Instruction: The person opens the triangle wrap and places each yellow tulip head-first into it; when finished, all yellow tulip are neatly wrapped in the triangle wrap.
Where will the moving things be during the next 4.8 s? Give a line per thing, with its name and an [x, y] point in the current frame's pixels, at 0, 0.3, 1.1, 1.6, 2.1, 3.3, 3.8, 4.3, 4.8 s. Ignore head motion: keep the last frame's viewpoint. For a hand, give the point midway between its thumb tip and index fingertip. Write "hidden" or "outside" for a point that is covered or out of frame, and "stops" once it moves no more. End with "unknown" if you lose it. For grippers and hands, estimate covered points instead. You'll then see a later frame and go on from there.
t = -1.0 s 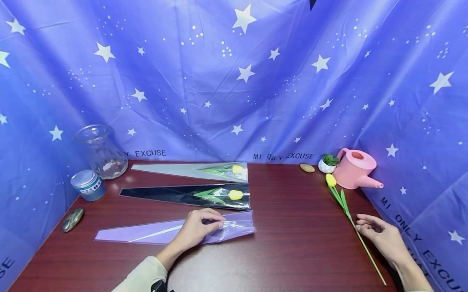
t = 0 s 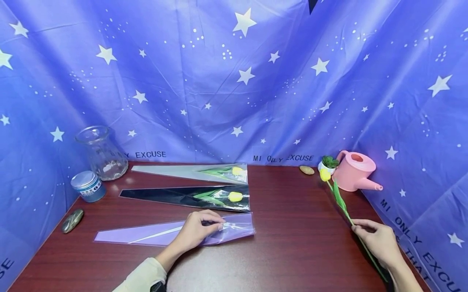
yellow tulip with green stem: [347, 216] [343, 200] [324, 202] [302, 209] [284, 213] [273, 216] stops
right hand: [357, 225] [347, 209] [318, 208] [295, 214] [278, 218] [308, 198] [306, 195] [300, 205] [301, 208]

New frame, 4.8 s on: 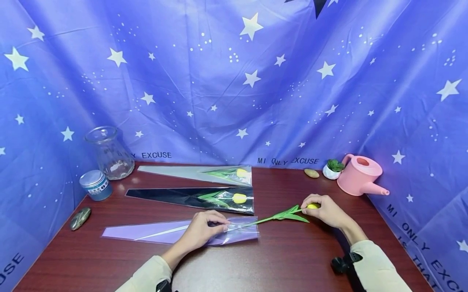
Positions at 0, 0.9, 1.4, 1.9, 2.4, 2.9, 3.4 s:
yellow tulip with green stem: [274, 217] [246, 226] [237, 227] [237, 227] [236, 227] [225, 226] [214, 227]
right hand: [306, 211] [280, 227] [270, 229] [284, 227] [282, 227] [271, 225] [260, 227]

